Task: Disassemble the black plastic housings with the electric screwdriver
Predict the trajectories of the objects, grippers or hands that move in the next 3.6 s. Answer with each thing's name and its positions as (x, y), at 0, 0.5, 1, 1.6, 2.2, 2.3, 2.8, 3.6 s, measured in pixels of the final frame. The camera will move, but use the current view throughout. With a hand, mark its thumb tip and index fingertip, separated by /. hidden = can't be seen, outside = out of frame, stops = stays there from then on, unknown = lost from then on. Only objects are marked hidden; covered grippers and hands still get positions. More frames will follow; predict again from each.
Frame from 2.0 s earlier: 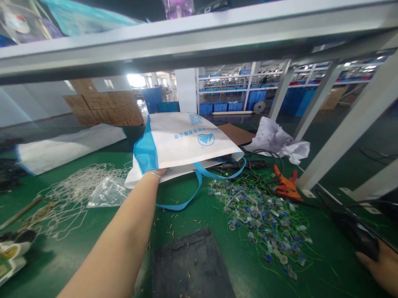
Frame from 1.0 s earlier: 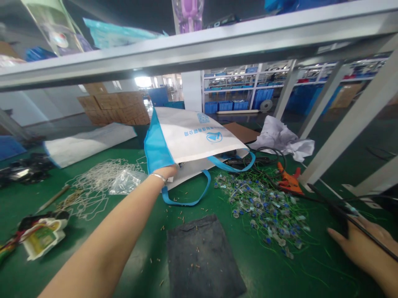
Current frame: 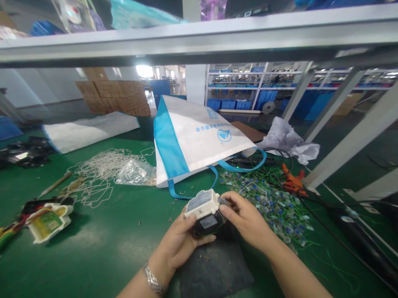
black plastic housing with white cover: (205, 214) (207, 226) (204, 218) (206, 226) (208, 219) (209, 220) (190, 207) (217, 242)
left hand: (196, 211)/(201, 199) (205, 216)/(200, 209) (204, 215)/(200, 203) (209, 236)/(195, 203) (208, 234)/(201, 219) (209, 235)/(202, 221) (193, 215)/(187, 204) (211, 254)/(217, 231)
right hand: (221, 204)/(219, 202) (242, 188)/(240, 191) (260, 188)/(264, 171) (220, 217)/(213, 204) (223, 217)/(223, 220) (225, 218)/(225, 220) (269, 189)/(273, 175) (343, 245)/(339, 249)

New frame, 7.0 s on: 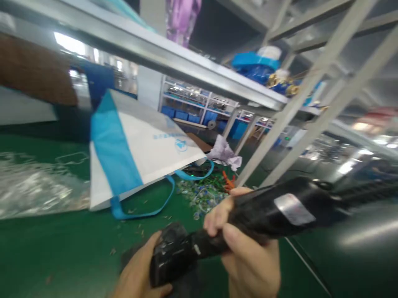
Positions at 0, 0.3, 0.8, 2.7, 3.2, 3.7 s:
black plastic housing with white cover: (171, 252) (167, 251) (162, 251) (149, 247) (152, 247) (169, 248)
black electric screwdriver: (261, 217) (207, 227) (178, 238) hidden hidden (208, 196)
left hand: (156, 281)/(160, 232) (160, 286)/(157, 229) (162, 278)/(157, 229) (158, 268)/(167, 250) (160, 275)/(168, 250) (159, 273)/(162, 239)
right hand: (226, 222)/(236, 194) (205, 227)/(212, 196) (158, 246)/(171, 214) unknown

